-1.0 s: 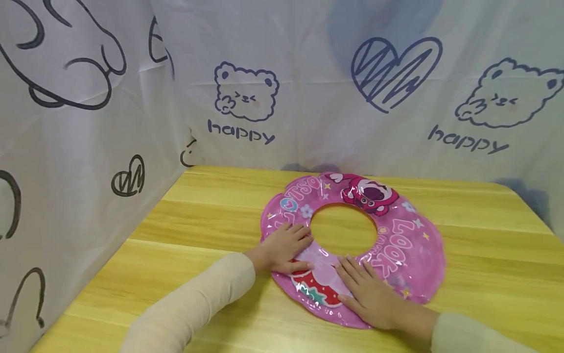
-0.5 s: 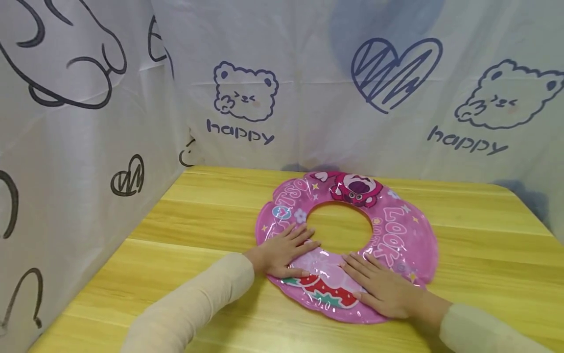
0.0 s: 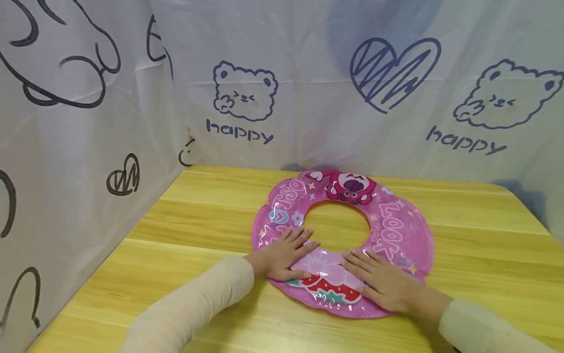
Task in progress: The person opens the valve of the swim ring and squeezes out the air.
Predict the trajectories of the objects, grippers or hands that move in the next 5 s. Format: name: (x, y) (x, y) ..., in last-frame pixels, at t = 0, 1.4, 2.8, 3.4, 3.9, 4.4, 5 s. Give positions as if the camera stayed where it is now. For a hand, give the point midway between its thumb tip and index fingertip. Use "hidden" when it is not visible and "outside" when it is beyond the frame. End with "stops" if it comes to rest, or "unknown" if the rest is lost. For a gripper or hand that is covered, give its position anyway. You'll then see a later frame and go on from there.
left hand: (311, 254) (322, 265) (307, 257) (302, 251) (300, 245) (298, 235) (299, 235)
right hand: (342, 268) (338, 268) (344, 269) (350, 257) stops

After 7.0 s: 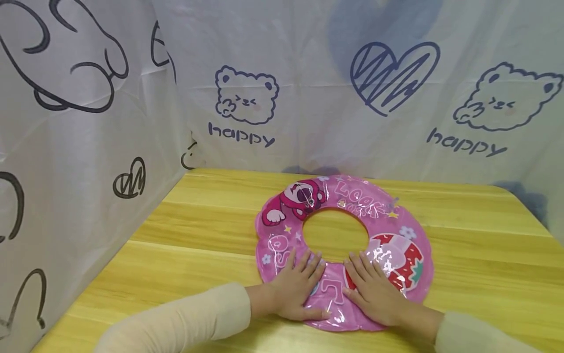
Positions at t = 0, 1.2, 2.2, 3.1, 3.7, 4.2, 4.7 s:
left hand: (323, 281) (316, 279) (306, 258) (300, 242) (302, 240) (293, 220) (290, 218)
right hand: (339, 268) (341, 273) (345, 274) (349, 275) (352, 274) (351, 265) (370, 231)

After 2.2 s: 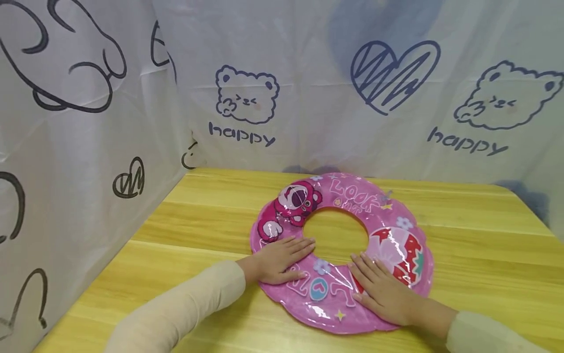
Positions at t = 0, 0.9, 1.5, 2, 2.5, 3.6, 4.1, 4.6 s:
left hand: (307, 257) (300, 241) (302, 240) (293, 220) (291, 217) (301, 217) (302, 218) (304, 213)
right hand: (345, 273) (350, 275) (353, 273) (352, 264) (370, 230) (360, 228) (358, 230) (365, 236)

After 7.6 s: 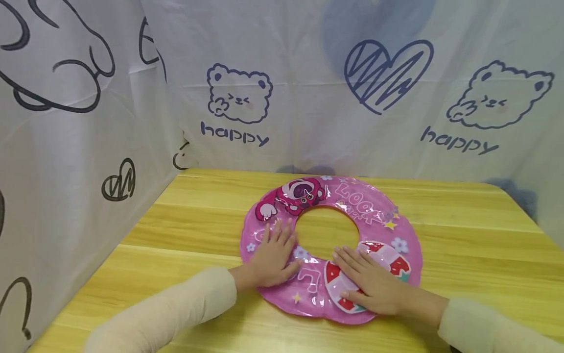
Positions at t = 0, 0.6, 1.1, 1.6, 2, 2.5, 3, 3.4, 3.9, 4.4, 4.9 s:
left hand: (300, 246) (318, 276) (309, 269) (298, 250) (295, 245) (295, 246) (288, 237) (277, 222) unknown
right hand: (333, 266) (330, 276) (353, 263) (356, 255) (361, 247) (360, 246) (359, 250) (355, 273) (344, 277) (371, 230) (368, 218)

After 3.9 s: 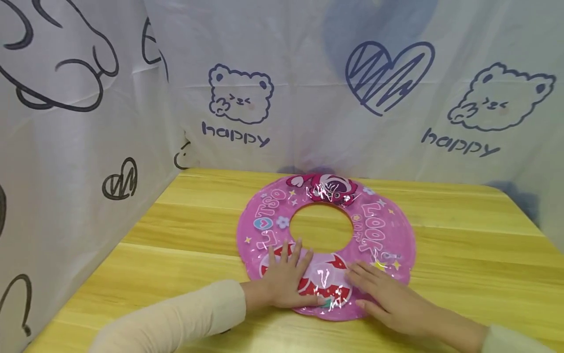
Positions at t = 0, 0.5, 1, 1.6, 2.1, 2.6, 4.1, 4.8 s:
pink inflatable swim ring: (325, 243) (328, 245) (335, 255) (334, 241) (336, 242) (337, 242) (338, 246) (338, 240)
right hand: (345, 278) (372, 232) (369, 219) (367, 242) (359, 256) (351, 260) (368, 214) (366, 220)

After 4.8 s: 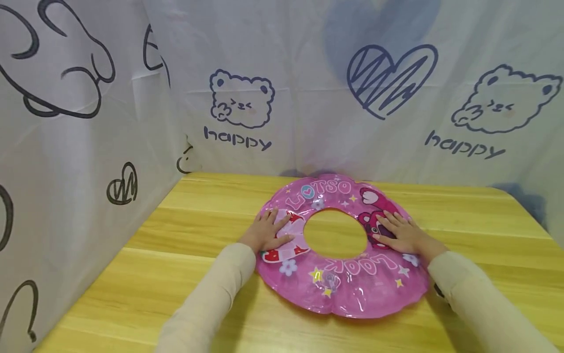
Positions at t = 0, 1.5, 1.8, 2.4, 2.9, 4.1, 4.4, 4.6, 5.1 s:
left hand: (289, 223) (312, 213) (311, 215) unknown
right hand: (369, 224) (331, 207) (336, 211) (360, 225) (361, 225) (362, 246) (360, 249) (359, 250) (356, 259)

